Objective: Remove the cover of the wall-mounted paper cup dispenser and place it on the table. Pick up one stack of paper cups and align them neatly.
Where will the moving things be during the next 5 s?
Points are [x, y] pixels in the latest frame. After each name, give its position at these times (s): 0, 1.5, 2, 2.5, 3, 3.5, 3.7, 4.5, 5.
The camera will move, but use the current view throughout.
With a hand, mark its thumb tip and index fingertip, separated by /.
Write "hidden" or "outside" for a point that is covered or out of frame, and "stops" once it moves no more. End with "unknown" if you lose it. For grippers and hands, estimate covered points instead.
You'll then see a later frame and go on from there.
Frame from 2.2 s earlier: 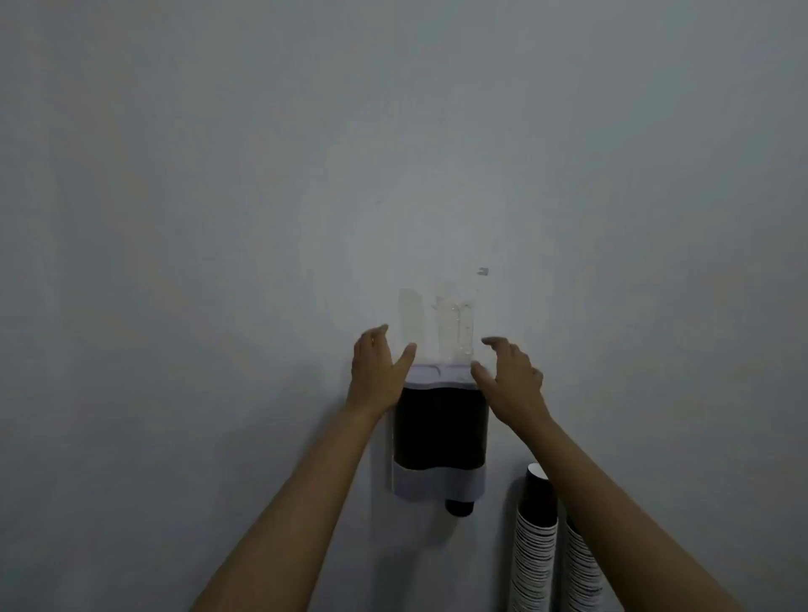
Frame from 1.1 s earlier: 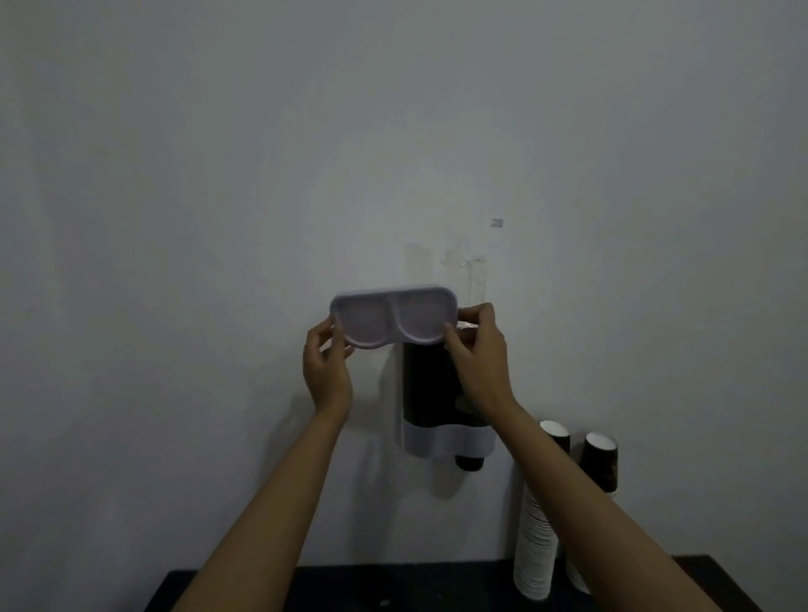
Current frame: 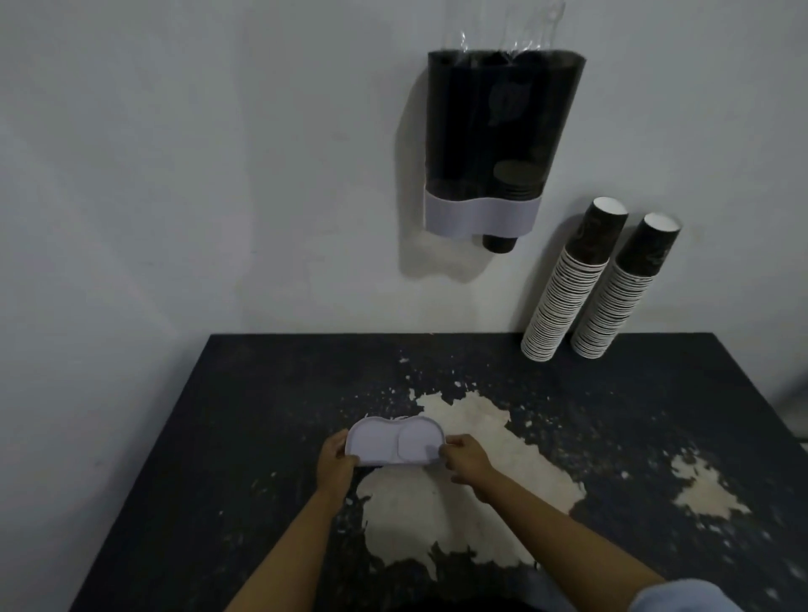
lavender dispenser cover: [395, 442] hidden [377, 439] stops
stack of paper cups: [572, 280] [594, 278] [560, 288] [479, 350] [504, 334] [482, 372] [475, 376] [499, 456] [511, 468]
left hand: [362, 462]/[356, 438] [620, 250]/[615, 196] [547, 287]/[523, 268] [440, 389]/[421, 346] [480, 430]/[454, 390] [495, 399]/[467, 353] [489, 389]/[460, 347] [509, 430]/[474, 371] [514, 428]/[484, 372]
right hand: [439, 455]/[442, 459] [537, 419]/[529, 425] [567, 347]/[550, 360] [499, 326]/[498, 350] [488, 340]/[518, 303] [489, 353]/[492, 328] [502, 353]/[488, 343] [485, 435]/[488, 387] [485, 434]/[490, 385]

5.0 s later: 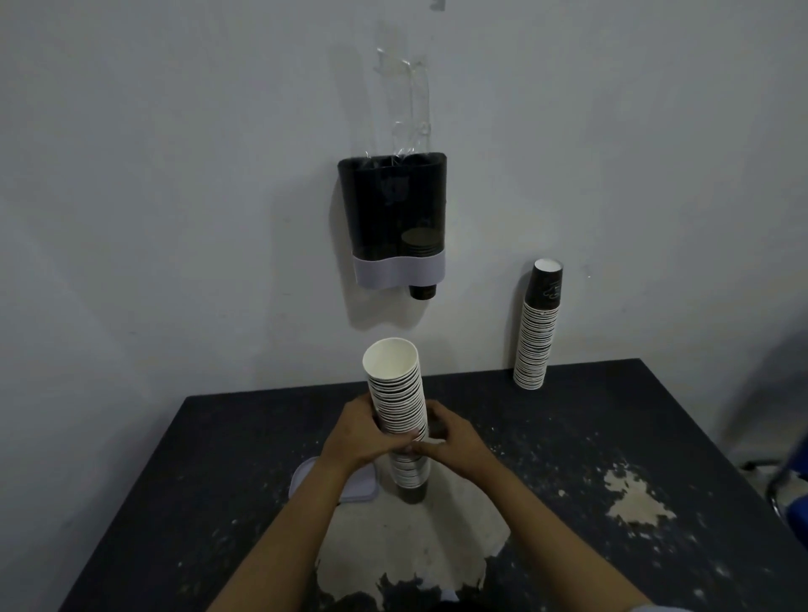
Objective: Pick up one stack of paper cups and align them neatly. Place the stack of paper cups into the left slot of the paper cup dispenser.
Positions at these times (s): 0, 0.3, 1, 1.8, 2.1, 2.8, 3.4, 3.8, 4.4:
stack of paper cups: [409, 464] [411, 463] [409, 452] [402, 396] stops
short stack of paper cups: [396, 390] [391, 383] [379, 322] [360, 154] [348, 28] [372, 90] [368, 118] [367, 138] [369, 212]
left hand: [419, 435]/[401, 394] [418, 424]/[397, 387] [403, 355]/[379, 323] [386, 207]/[362, 176] [372, 115]/[344, 90] [376, 156]/[360, 135] [323, 132]/[350, 159] [328, 121]/[364, 160] [351, 135]/[355, 171]
right hand: [403, 447]/[409, 407] [401, 444]/[409, 403] [400, 442]/[403, 404] [347, 148]/[371, 104] [336, 33]/outside [356, 85]/[388, 63] [347, 132]/[381, 116] [351, 159]/[389, 143] [369, 147]/[379, 148]

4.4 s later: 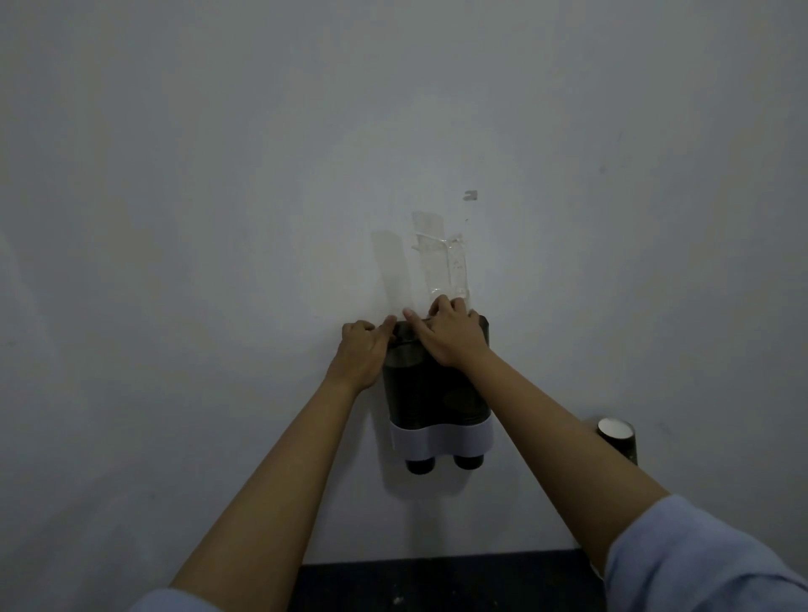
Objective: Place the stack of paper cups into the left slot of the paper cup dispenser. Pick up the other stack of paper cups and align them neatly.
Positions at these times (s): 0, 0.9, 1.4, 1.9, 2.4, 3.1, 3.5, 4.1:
stack of paper cups: outside outside outside outside outside outside outside [456, 474]
left hand: [390, 310]/[394, 335] [380, 328]/[381, 323] [400, 454]/[361, 429] [421, 467]/[407, 449] [422, 468]/[407, 447] outside outside [468, 449]/[444, 403]
right hand: [407, 318]/[418, 313] [412, 321]/[408, 306] [440, 356]/[430, 350] [436, 483]/[434, 459] [437, 481]/[441, 457] outside outside [452, 492]/[463, 441]

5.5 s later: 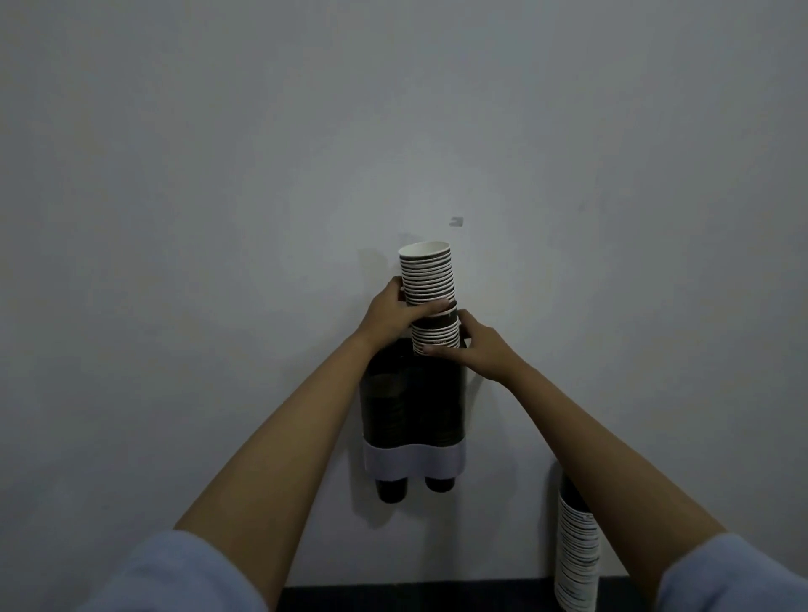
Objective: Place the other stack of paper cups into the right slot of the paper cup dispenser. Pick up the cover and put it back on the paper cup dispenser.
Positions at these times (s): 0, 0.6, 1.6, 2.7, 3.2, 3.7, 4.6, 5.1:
lavender dispenser cover: outside outside outside outside outside outside [359, 515] [401, 375]
stack of paper cups: [431, 307] [435, 325] [441, 395] [435, 414] stops
left hand: [447, 303]/[421, 279] [449, 329]/[431, 308] [430, 354]/[426, 340] [387, 333]/[391, 325] [302, 590]/[308, 584] outside [319, 505]/[298, 511] [360, 379]/[328, 363]
right hand: [424, 345]/[442, 317] [437, 352]/[449, 351] [462, 316]/[437, 339] [474, 351]/[463, 342] [438, 607]/[429, 595] outside [401, 514]/[421, 506] [440, 379]/[470, 370]

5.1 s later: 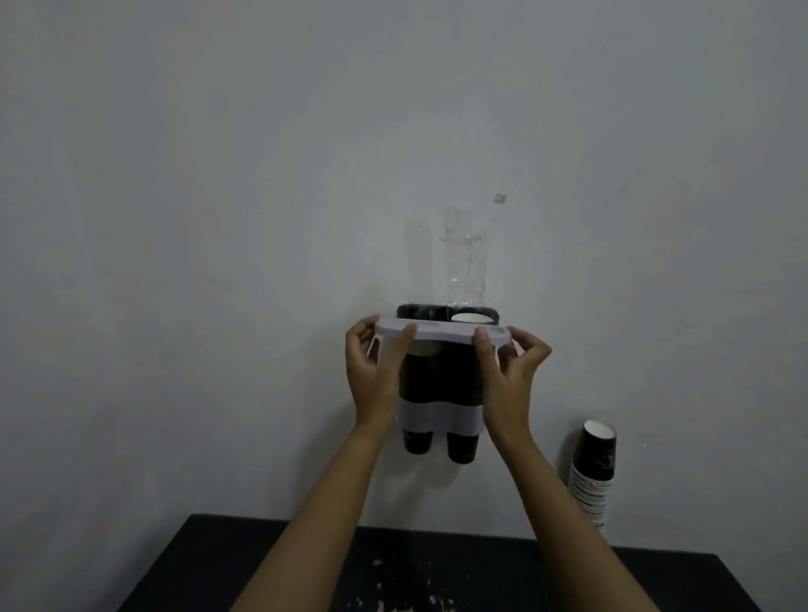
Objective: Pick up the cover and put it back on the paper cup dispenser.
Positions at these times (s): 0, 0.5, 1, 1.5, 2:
lavender dispenser cover: [443, 332] [453, 312] [450, 309] stops
left hand: [408, 331]/[379, 316] [429, 327]/[399, 303] [431, 321]/[405, 305] [428, 321]/[414, 307] [427, 320]/[411, 303]
right hand: [479, 336]/[507, 331] [480, 329]/[488, 317] [473, 321]/[482, 319] [473, 322]/[476, 315] [477, 318]/[481, 302]

